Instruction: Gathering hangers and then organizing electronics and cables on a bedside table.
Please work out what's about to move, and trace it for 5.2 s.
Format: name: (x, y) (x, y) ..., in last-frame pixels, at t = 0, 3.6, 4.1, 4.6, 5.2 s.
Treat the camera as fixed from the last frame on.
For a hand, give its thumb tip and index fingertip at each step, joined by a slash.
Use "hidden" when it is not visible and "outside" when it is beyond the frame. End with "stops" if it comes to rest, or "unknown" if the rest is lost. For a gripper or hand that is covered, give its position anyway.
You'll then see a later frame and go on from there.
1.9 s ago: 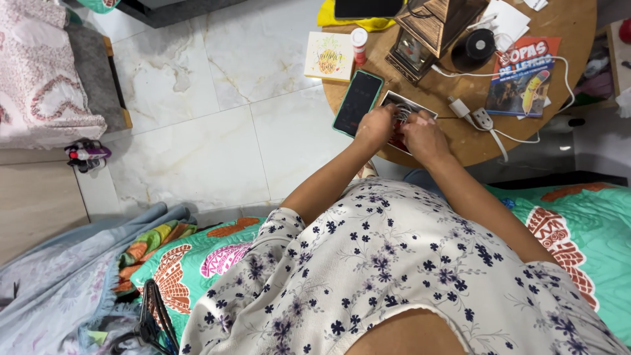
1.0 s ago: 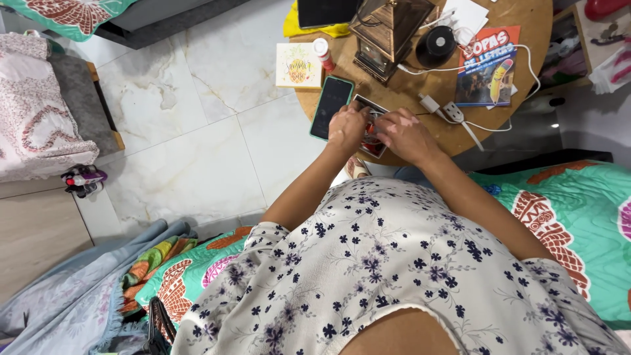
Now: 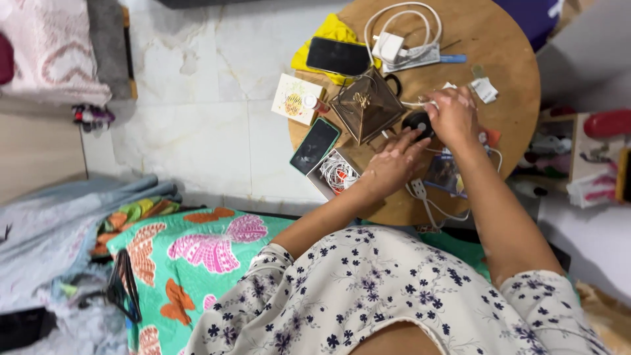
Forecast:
white charger with cable: (390, 46) (462, 331) (402, 297) (263, 191) (259, 178)
left hand: (420, 167)/(427, 140) (362, 321)/(391, 308) (212, 302)/(231, 288) (189, 270)/(205, 237) (209, 211)/(219, 183)

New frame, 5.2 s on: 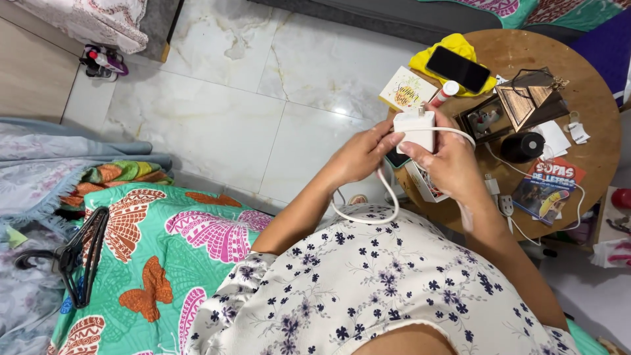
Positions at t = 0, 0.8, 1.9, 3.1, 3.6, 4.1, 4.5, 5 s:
white charger with cable: (414, 131) (432, 126) (462, 133) (449, 143) (468, 117) (454, 131) (448, 137) (469, 126)
left hand: (399, 134)/(402, 115) (417, 135)/(421, 104) (433, 148)/(428, 142) (452, 155)/(456, 124) (449, 143)/(454, 118) (443, 138)/(451, 109) (452, 138)/(450, 114) (452, 147)/(451, 113)
right hand: (400, 151)/(428, 104) (430, 142)/(440, 121) (473, 144)/(484, 121) (454, 159)/(459, 123) (478, 134)/(494, 114) (468, 147)/(503, 103) (453, 150)/(462, 121) (474, 146)/(491, 125)

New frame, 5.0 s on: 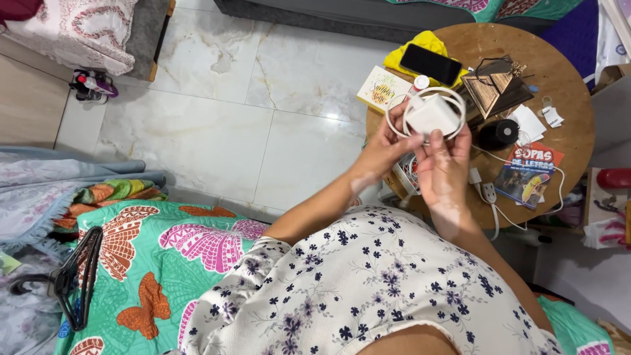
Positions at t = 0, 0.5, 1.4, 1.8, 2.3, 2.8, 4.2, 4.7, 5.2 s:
white charger with cable: (433, 116) (395, 93) (410, 142) (435, 158) (431, 160) (426, 168) (426, 166) (427, 166) (422, 167)
left hand: (418, 137)/(417, 105) (384, 93)/(380, 71) (412, 143)/(418, 122) (440, 155)/(441, 149) (428, 165)/(426, 148) (420, 171)/(418, 159) (421, 179)/(428, 153) (422, 182)/(436, 158) (446, 178)/(456, 154)
right hand: (437, 134)/(453, 114) (414, 155)/(411, 144) (422, 141)/(421, 125) (447, 142)/(450, 133) (434, 157)/(446, 146) (439, 162)/(442, 149) (433, 172)/(431, 159) (427, 184)/(435, 179) (453, 183)/(453, 179)

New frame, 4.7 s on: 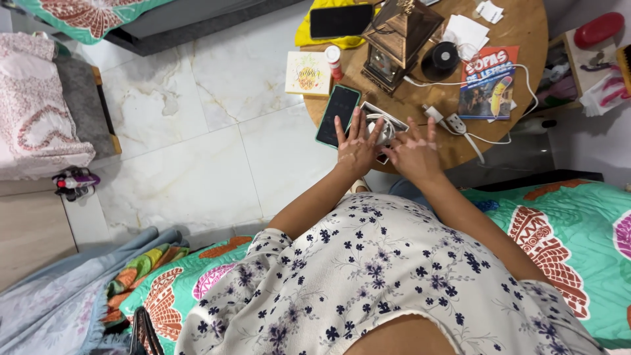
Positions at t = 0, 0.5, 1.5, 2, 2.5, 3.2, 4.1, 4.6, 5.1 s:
white charger with cable: (381, 128) (377, 134) (369, 144) stops
green and white packet: hidden outside outside outside outside outside (487, 48) (392, 104) (369, 132)
clear pink-framed glasses: hidden hidden (445, 44) (450, 41) (474, 30) hidden (481, 42) stops
left hand: (381, 148)/(382, 119) (400, 136)/(399, 107) (464, 118)/(458, 84) (460, 116)/(448, 86) (460, 111)/(448, 81) (449, 114)/(431, 84) (457, 95)/(440, 65) (377, 102)/(374, 98) (351, 128)/(348, 120)
right hand: (385, 150)/(391, 140) (406, 140)/(406, 135) (463, 59)/(464, 42) (466, 53)/(468, 39) (482, 41)/(494, 25) (431, 14)/(423, 6) (502, 69)/(510, 54) (414, 122)/(413, 110) (387, 141)/(387, 129)

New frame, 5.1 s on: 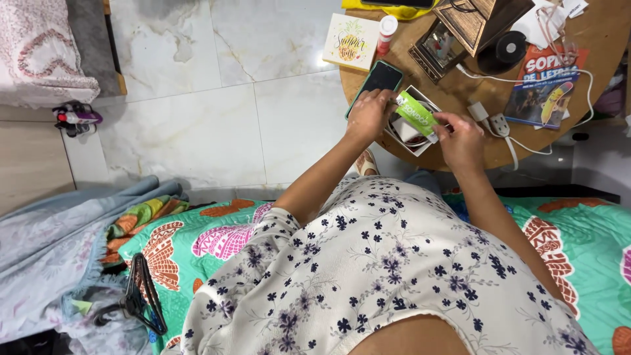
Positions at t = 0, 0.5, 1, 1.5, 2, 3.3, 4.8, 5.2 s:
green and white packet: (417, 114) (421, 115) (423, 116) (421, 113) (429, 112) (420, 100) stops
long flat blue stick: hidden hidden hidden hidden hidden outside (446, 119) (422, 106)
left hand: (396, 106)/(394, 97) (400, 106)/(404, 99) (404, 113)/(406, 100) (408, 121)/(407, 99) (440, 139)/(450, 105) (459, 128)/(470, 99) (434, 136)/(421, 86) (417, 136)/(408, 90)
right hand: (434, 127)/(437, 114) (434, 129)/(439, 121) (431, 140)/(435, 128) (425, 141)/(436, 124) (443, 141)/(448, 128) outside (468, 140)/(468, 128) (437, 130)/(459, 116)

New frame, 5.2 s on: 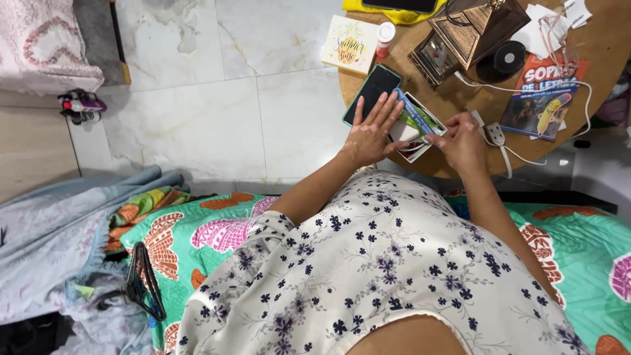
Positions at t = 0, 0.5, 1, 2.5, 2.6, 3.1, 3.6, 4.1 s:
long flat blue stick: (415, 113) (454, 104) (548, 21) outside stops
black hair tie: (476, 9) (476, 9) (476, 9) outside outside outside outside hidden
left hand: (406, 146)/(398, 101) (428, 143)/(427, 98) (464, 134)/(469, 94) (466, 121)/(479, 98) stops
right hand: (426, 140)/(449, 127) (471, 134)/(479, 125) (560, 50)/(571, 36) outside outside outside outside outside

